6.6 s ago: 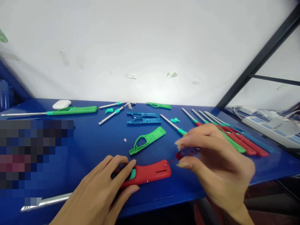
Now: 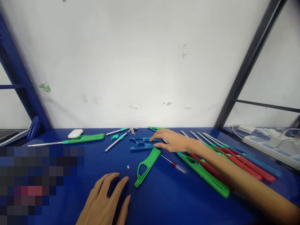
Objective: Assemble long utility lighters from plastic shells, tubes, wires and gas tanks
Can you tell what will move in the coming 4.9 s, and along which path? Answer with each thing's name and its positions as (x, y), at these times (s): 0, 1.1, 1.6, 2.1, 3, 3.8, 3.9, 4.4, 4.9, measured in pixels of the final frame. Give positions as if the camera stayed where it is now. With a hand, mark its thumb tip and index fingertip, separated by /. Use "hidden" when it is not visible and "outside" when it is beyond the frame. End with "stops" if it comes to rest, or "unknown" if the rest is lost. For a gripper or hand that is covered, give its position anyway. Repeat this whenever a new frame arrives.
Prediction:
metal tube with teal collar and white wires: (121, 137) (124, 119) (109, 202) (97, 185) (104, 189) (104, 189) (104, 189) (102, 192) (105, 195)
blue plastic shell half: (142, 139) (142, 139) (142, 139) (142, 139) (143, 140) (142, 140) (143, 140) (147, 136) (153, 199)
left hand: (125, 194)/(128, 177) (118, 192)/(127, 175) unknown
right hand: (154, 147)/(151, 141) (134, 118)/(133, 117) (125, 193)/(131, 201) (149, 145)/(148, 140) (146, 140)/(144, 136) (145, 141)/(142, 136) (146, 141)/(144, 137) (149, 134)/(150, 132) (167, 202)/(158, 187)

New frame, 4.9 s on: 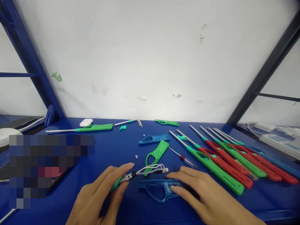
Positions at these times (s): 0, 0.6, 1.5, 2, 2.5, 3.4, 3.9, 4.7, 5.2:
metal tube with teal collar and white wires: (119, 180) (124, 185) (126, 195) (126, 194) (128, 193) (130, 186) (129, 183) (129, 188) (130, 188)
blue plastic shell half: (164, 188) (161, 186) (146, 180) (146, 180) (147, 179) (167, 184) (168, 184) (167, 191) (163, 190)
right hand: (176, 192)/(166, 177) (161, 189)/(153, 174) (160, 185)/(151, 191) (158, 188)/(150, 192) (156, 187)/(150, 192) (169, 190)/(164, 178) (169, 191)/(164, 181) (168, 189)/(160, 184) (171, 192)/(166, 189)

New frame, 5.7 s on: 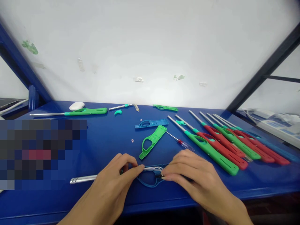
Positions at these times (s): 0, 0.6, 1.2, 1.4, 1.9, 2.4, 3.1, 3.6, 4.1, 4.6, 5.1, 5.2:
metal tube with teal collar and white wires: (124, 171) (125, 171) (125, 171) (126, 171) (123, 173) (123, 177) (124, 174) (124, 170) (122, 171) (118, 171) stops
blue plastic shell half: (159, 177) (166, 173) (164, 174) (164, 173) (164, 173) (163, 180) (163, 179) (164, 181) (165, 182) (167, 180) (167, 178) (167, 177)
teal plastic trigger: (118, 112) (118, 112) (118, 112) (118, 112) (121, 112) (129, 132) (147, 177) (153, 177) (156, 178) (157, 180) stops
left hand: (125, 168)/(145, 172) (124, 172)/(146, 171) (127, 172)/(146, 168) (125, 176)/(146, 169) (120, 181)/(145, 173) (142, 173)/(156, 157) (128, 176)/(153, 177) (132, 171)/(153, 174) (136, 178)/(152, 172) (139, 178)/(152, 177) (136, 175)/(152, 178) (139, 174)/(152, 177)
right hand: (165, 176)/(162, 177) (169, 151)/(164, 150) (136, 108)/(136, 103) (130, 110)/(129, 105) (121, 118)/(124, 113) (155, 164)/(151, 167) (161, 173)/(160, 176) (163, 171)/(163, 176) (165, 171)/(166, 177) (162, 178)/(165, 183) (161, 185)/(168, 188) (160, 186)/(170, 189)

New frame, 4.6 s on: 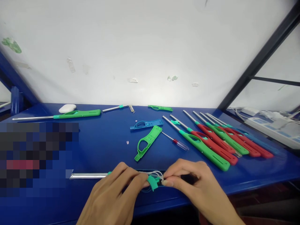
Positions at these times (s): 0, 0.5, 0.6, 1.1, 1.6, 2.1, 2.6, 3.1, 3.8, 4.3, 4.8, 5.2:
metal tube with teal collar and white wires: (112, 175) (113, 175) (113, 175) (112, 175) (112, 178) (112, 177) (115, 172) (116, 169) (116, 167) (116, 168) (117, 167) (117, 166)
blue plastic shell half: (162, 181) (162, 179) (162, 178) (162, 176) (163, 176) (163, 176) (159, 181) (160, 180) (160, 179) (159, 179) (157, 179) (156, 179)
teal plastic trigger: (153, 182) (153, 184) (153, 183) (153, 183) (153, 189) (153, 187) (150, 181) (151, 178) (151, 176) (151, 176) (149, 174) (149, 174)
left hand: (134, 181)/(148, 179) (132, 178)/(148, 179) (135, 177)/(148, 179) (139, 180)/(148, 178) (129, 186)/(148, 177) (134, 179)/(147, 180) (122, 177)/(148, 176) (123, 173)/(149, 171) (123, 172)/(147, 171) (124, 171)/(146, 172) (126, 167)/(133, 164) (128, 161)/(131, 170)
right hand: (158, 179)/(161, 184) (156, 186)/(164, 189) (155, 188)/(166, 190) (157, 188)/(165, 196) (161, 183)/(164, 201) (159, 185)/(164, 198) (156, 184)/(161, 187) (158, 181)/(160, 185) (158, 182)/(160, 185) (158, 182)/(160, 186) (160, 182)/(159, 189) (161, 184)/(161, 191)

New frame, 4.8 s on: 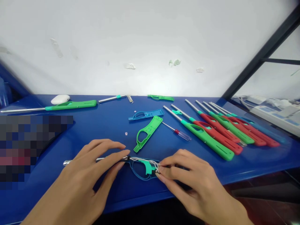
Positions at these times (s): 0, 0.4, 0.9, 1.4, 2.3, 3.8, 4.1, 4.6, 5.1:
metal tube with teal collar and white wires: (113, 160) (114, 158) (112, 158) (112, 158) (112, 160) (111, 165) (105, 164) (105, 165) (100, 168)
blue plastic shell half: (157, 170) (156, 170) (156, 169) (156, 169) (158, 166) (161, 162) (159, 163) (159, 164) (155, 165)
small translucent gas tank: (130, 99) (130, 99) (130, 99) (130, 99) (130, 99) (130, 99) (130, 99) (130, 99) (130, 90)
left hand: (123, 159)/(131, 155) (125, 153)/(129, 162) (124, 153)/(133, 159) (121, 156)/(128, 167) (125, 158)/(136, 165) (121, 163)/(138, 160) (118, 159)/(133, 155) (133, 161)/(139, 149) (107, 150)/(121, 140)
right hand: (160, 174)/(159, 181) (161, 176)/(161, 182) (161, 176)/(162, 183) (162, 174)/(159, 177) (162, 169)/(158, 172) (162, 122)/(159, 122) (165, 104)/(165, 100) (148, 104)/(148, 99) (127, 99)/(129, 95)

